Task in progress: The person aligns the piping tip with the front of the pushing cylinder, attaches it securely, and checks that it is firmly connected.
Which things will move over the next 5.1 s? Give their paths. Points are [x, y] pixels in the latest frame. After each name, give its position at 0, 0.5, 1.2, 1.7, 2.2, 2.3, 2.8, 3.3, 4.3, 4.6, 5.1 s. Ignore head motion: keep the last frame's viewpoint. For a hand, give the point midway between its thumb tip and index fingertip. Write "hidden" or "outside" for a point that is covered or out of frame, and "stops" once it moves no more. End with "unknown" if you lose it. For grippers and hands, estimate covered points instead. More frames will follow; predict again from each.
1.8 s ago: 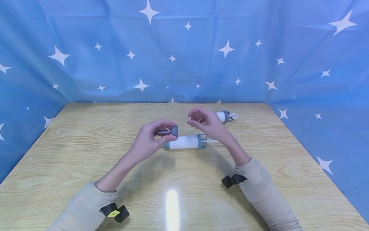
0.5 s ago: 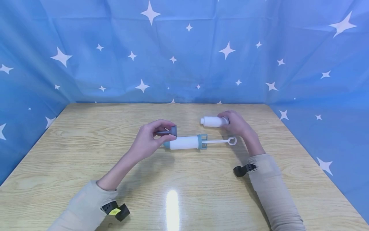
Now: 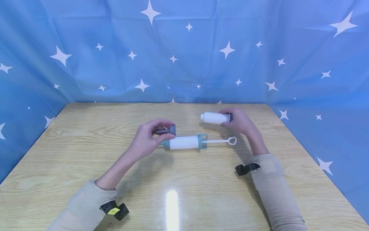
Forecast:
white pushing cylinder with dark gray cap: [217, 118] [214, 114] [203, 119] [198, 126] stops
right hand: [225, 119] [221, 115] [211, 121] [205, 128] stops

